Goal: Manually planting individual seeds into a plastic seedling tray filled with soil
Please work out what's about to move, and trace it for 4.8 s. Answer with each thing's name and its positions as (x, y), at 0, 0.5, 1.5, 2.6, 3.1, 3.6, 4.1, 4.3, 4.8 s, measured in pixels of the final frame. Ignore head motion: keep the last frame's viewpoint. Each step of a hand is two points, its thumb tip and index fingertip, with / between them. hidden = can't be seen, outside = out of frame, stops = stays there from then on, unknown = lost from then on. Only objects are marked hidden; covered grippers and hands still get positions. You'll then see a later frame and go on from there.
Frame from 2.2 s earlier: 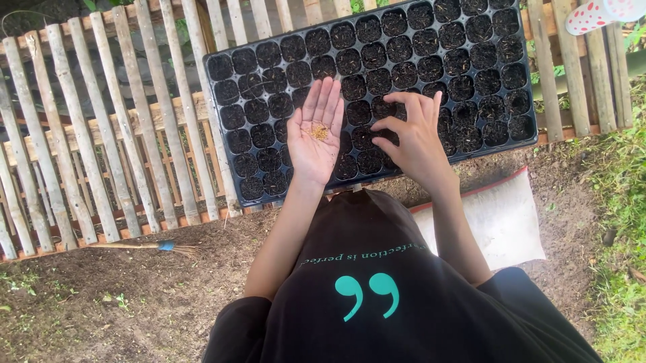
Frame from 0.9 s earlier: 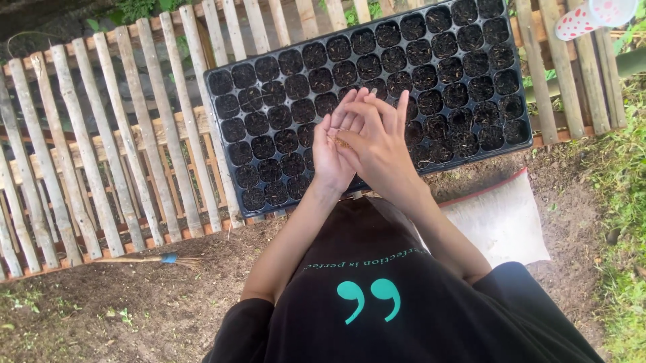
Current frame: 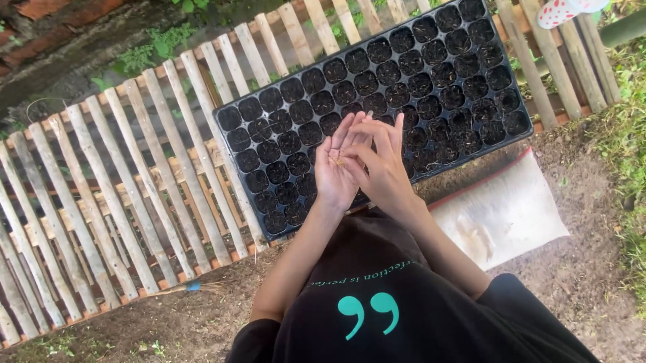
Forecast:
small pile of yellow seeds: (338, 161) (350, 146) (359, 149) (384, 138) (390, 137) (374, 138) stops
left hand: (328, 137)/(352, 113) (330, 126)/(345, 100) (337, 133)/(348, 107) (362, 120)/(385, 90) (372, 117)/(391, 88) (351, 120)/(365, 93) stops
right hand: (339, 159)/(346, 157) (390, 126)/(394, 127) (404, 151)/(406, 138) (389, 149)/(395, 141) (396, 137)/(401, 130) (422, 141)/(429, 136) (426, 143)/(429, 136) (420, 139)/(424, 134) (418, 140)/(420, 133)

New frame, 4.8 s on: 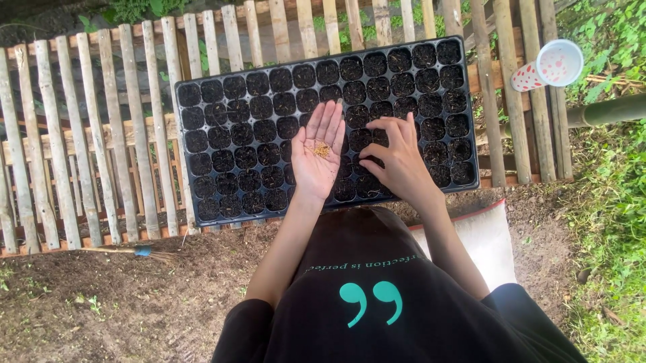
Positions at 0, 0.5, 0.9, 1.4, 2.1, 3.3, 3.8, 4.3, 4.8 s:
small pile of yellow seeds: (322, 150) (321, 137) (312, 119) (309, 102) (304, 86) stops
left hand: (303, 127)/(322, 104) (304, 114)/(322, 90) (294, 95)/(311, 71) (291, 76)/(310, 53) (288, 60)/(304, 35) (288, 63)/(302, 38) stops
right hand: (362, 162)/(364, 156) (358, 142)/(361, 135) (353, 125)/(356, 120) (355, 105)/(358, 102) (359, 86)/(363, 85) stops

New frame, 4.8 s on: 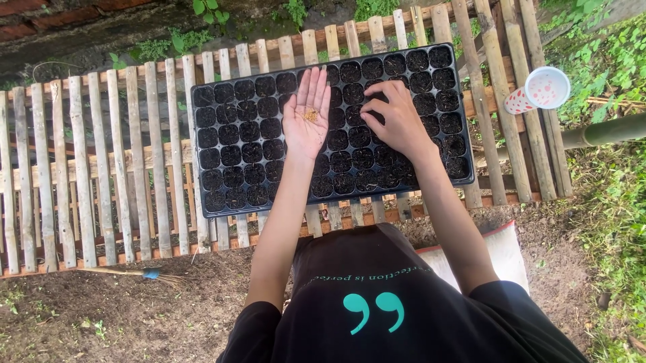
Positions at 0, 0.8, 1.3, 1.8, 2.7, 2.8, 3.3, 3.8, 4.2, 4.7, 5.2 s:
left hand: (297, 94)/(309, 72) (296, 94)/(308, 72) (298, 93)/(315, 73) (305, 98)/(324, 77) (298, 84)/(315, 60) (300, 84)/(318, 60) (308, 86)/(330, 64) stops
right hand: (362, 114)/(365, 113) (361, 115)/(364, 113) (360, 112)/(362, 110) (334, 113)/(332, 111) (329, 105)/(326, 96) (322, 112)/(320, 103) (311, 108)/(314, 109) (315, 110)/(318, 110) (317, 108)/(320, 112) (319, 112)/(323, 109) (324, 106)/(327, 105)

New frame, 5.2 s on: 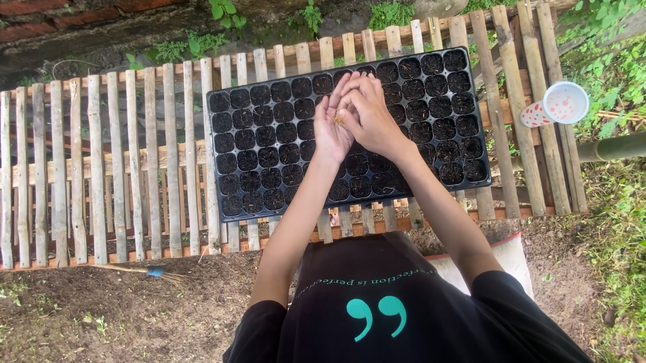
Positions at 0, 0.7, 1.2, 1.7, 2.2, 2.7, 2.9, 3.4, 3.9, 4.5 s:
small pile of yellow seeds: (338, 119) (341, 117) (340, 117) (337, 114) (341, 119) (345, 129) stops
left hand: (326, 95)/(348, 74) (327, 94)/(348, 75) (326, 93)/(348, 75) (322, 89)/(345, 70) (326, 95)/(348, 75) (331, 103)/(353, 85) (333, 105)/(354, 88) stops
right hand: (341, 112)/(344, 111) (394, 114)/(400, 117) (408, 114)/(413, 117) (415, 124)/(421, 128) (405, 147)/(409, 149) (436, 123)/(438, 125) (428, 128)/(431, 131) (403, 154)/(406, 152) (398, 160)/(403, 155) (396, 155)/(400, 151)

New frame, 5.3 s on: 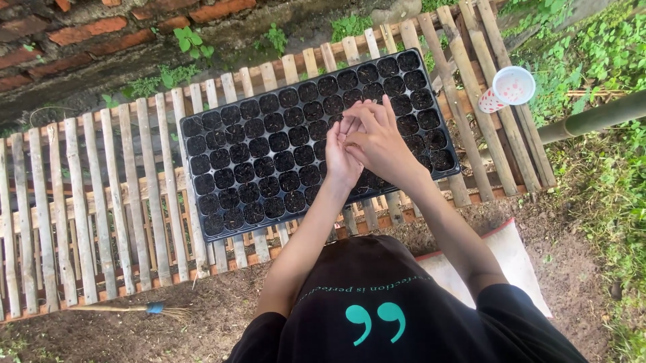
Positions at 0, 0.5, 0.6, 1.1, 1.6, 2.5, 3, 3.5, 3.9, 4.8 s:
left hand: (337, 119)/(356, 103) (342, 118)/(362, 101) (343, 117)/(364, 99) (346, 118)/(366, 101) (349, 125)/(367, 109) (342, 123)/(360, 105) (341, 127)/(358, 107) (338, 128)/(355, 109) (343, 124)/(363, 104) (360, 123)/(381, 108)
right hand: (345, 150)/(348, 144) (350, 144)/(356, 139) (350, 142)/(357, 138) (356, 137)/(363, 134) (363, 134)/(371, 133) (395, 149)/(400, 145) (395, 157)/(398, 144) (384, 155)/(387, 146) (391, 144)/(394, 139) (368, 147)/(376, 141)

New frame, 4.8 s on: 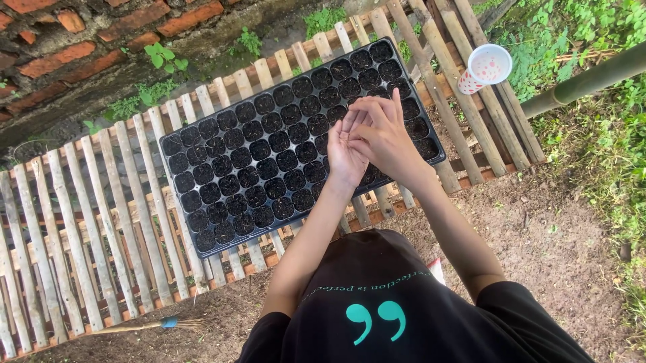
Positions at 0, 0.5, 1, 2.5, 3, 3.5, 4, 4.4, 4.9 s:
small pile of yellow seeds: (350, 143) (357, 141) (357, 130) (357, 132) (357, 132) (356, 132) (363, 126) (379, 123) hidden
left hand: (339, 122)/(357, 104) (347, 118)/(366, 99) (343, 109)/(363, 88) (344, 110)/(363, 91) (343, 111)/(362, 92) (343, 111)/(361, 92) (350, 103)/(370, 81) (369, 98)/(392, 79) (380, 94)/(403, 76)
right hand: (348, 146)/(354, 140) (359, 135)/(367, 131) (393, 124)/(401, 120) (397, 137)/(403, 132) (399, 137)/(403, 131) (393, 144)/(397, 135) (402, 118)/(403, 113) (384, 127)/(388, 117) (383, 122)/(391, 118)

